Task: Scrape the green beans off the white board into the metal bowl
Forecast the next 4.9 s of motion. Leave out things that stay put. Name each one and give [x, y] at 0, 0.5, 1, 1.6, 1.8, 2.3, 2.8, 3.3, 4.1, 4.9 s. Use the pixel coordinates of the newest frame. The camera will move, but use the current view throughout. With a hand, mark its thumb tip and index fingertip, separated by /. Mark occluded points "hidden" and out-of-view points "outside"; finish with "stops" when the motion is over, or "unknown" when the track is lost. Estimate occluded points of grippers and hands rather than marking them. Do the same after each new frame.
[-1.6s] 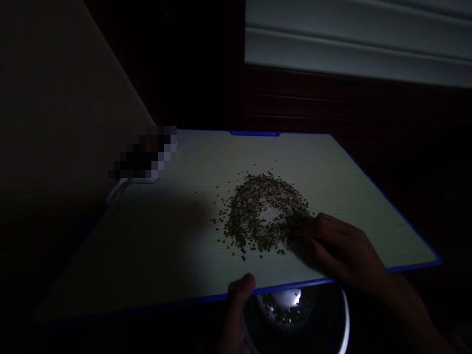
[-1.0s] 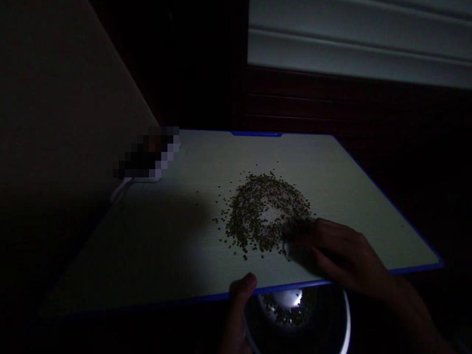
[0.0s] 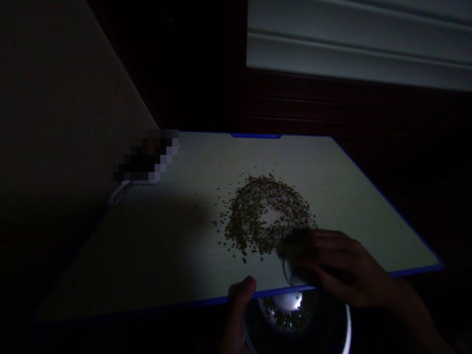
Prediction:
small metal spoon: [292, 270] [292, 272] [287, 254] [295, 232] [295, 232] [292, 237] [289, 239] [288, 243] [288, 243] [287, 250]
left hand: [255, 278]/[248, 288] [252, 277]/[261, 278] [250, 276]/[263, 276] [250, 276]/[268, 277] [249, 278]/[261, 276] [250, 276]/[262, 275] [250, 277]/[264, 275] [251, 279]/[258, 280] [248, 277]/[263, 275] [250, 278]/[263, 278]
right hand: [311, 270]/[296, 271] [313, 271]/[297, 273] [314, 256]/[301, 255] [314, 243]/[298, 237] [313, 243]/[297, 238] [311, 246]/[296, 240] [315, 248]/[297, 241] [312, 251]/[295, 244] [310, 248]/[295, 243] [315, 254]/[298, 248]

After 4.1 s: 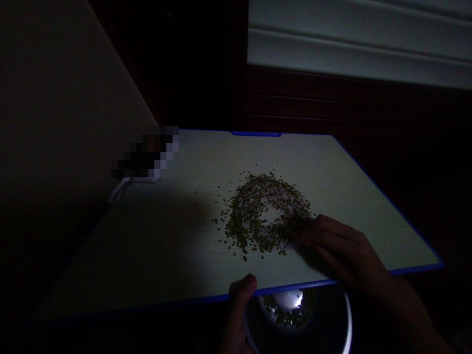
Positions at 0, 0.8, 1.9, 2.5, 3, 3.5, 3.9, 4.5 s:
small metal spoon: [288, 241] [288, 248] [288, 269] [287, 249] [287, 260] [288, 265] [288, 266] [289, 270]
left hand: [248, 275]/[263, 273] [250, 276]/[263, 276] [250, 275]/[264, 277] [249, 276]/[264, 276] [253, 281]/[251, 281] [249, 278]/[252, 282] [250, 274]/[258, 275] [251, 275]/[260, 277]
right hand: [311, 246]/[295, 241] [316, 252]/[299, 246] [310, 271]/[296, 270] [309, 250]/[295, 246] [308, 261]/[291, 256] [310, 266]/[296, 265] [309, 265]/[294, 264] [308, 270]/[297, 270]

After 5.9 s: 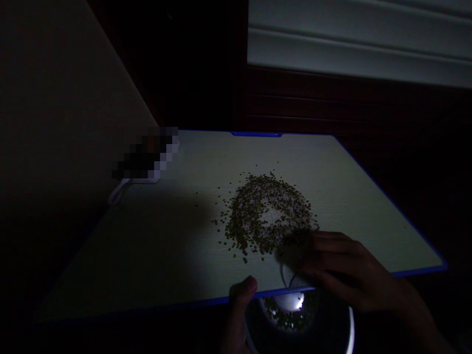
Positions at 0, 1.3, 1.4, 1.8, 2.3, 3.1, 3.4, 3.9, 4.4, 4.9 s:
small metal spoon: [290, 274] [285, 250] [285, 251] [284, 257] [289, 236] [288, 237] [287, 239] [285, 252] [288, 240] [284, 244]
left hand: [250, 281]/[260, 280] [251, 287]/[250, 280] [251, 283]/[252, 276] [251, 276]/[261, 274] [256, 282]/[248, 286] [256, 284]/[258, 284] [250, 274]/[262, 276] [250, 277]/[256, 282] [255, 283]/[251, 287] [255, 284]/[251, 287]
right hand: [313, 275]/[298, 274] [310, 258]/[297, 252] [310, 257]/[297, 251] [312, 262]/[300, 259] [314, 243]/[302, 238] [311, 249]/[299, 243] [309, 251]/[297, 244] [312, 261]/[297, 255] [310, 251]/[297, 244] [306, 258]/[290, 247]

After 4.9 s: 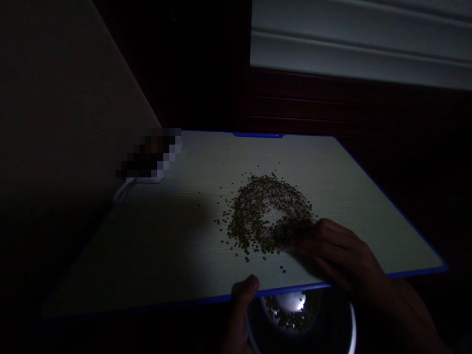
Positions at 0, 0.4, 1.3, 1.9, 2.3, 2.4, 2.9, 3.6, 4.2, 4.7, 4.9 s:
small metal spoon: [285, 244] [283, 255] [286, 266] [287, 272] [287, 273] [286, 269] [285, 250] [282, 248] [280, 256] [282, 254] [289, 238]
left hand: [257, 283]/[253, 286] [258, 283]/[253, 286] [254, 275]/[262, 279] [255, 284]/[252, 284] [253, 284]/[256, 288] [253, 284]/[256, 289] [252, 280]/[261, 286] [252, 277]/[256, 283] [256, 279]/[255, 283] [253, 278]/[260, 283] [254, 278]/[264, 282]
right hand: [307, 257]/[291, 246] [317, 265]/[291, 253] [316, 272]/[297, 270] [318, 276]/[295, 275] [319, 277]/[295, 275] [319, 275]/[295, 271] [317, 257]/[297, 247] [309, 260]/[294, 251] [312, 269]/[293, 263] [316, 265]/[298, 259] [317, 250]/[301, 243]

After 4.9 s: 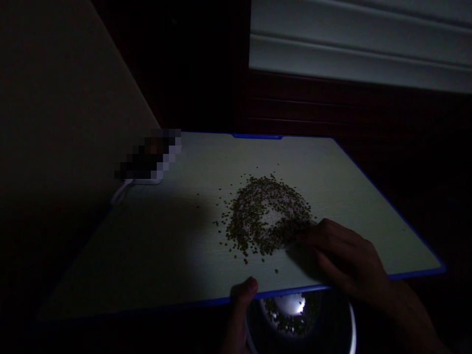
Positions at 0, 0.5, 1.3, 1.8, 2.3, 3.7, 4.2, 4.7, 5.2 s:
small metal spoon: [288, 240] [294, 227] [286, 256] [288, 268] [288, 272] [277, 260] [277, 264] [282, 261] [298, 261]
left hand: [253, 280]/[263, 285] [256, 284]/[251, 287] [252, 280]/[265, 280] [256, 282]/[258, 290] [253, 282]/[259, 285] [254, 281]/[260, 283] [253, 277]/[263, 277] stops
right hand: [316, 252]/[300, 245] [318, 244]/[305, 238] [309, 264]/[297, 258] [310, 273]/[301, 272] [311, 275]/[300, 275] [311, 272]/[290, 262] [314, 276]/[289, 266] [318, 271]/[296, 264] [314, 262]/[308, 258]

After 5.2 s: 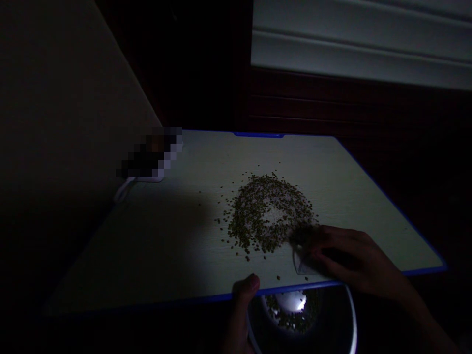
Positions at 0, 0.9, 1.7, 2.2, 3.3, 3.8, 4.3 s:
small metal spoon: [299, 259] [298, 269] [282, 257] [279, 263] [280, 272] stops
right hand: [316, 259]/[309, 255] [315, 267]/[311, 269] [302, 261]/[294, 257] [303, 268]/[289, 266] [304, 274]/[292, 274] [305, 278]/[294, 276] [307, 278]/[295, 276]

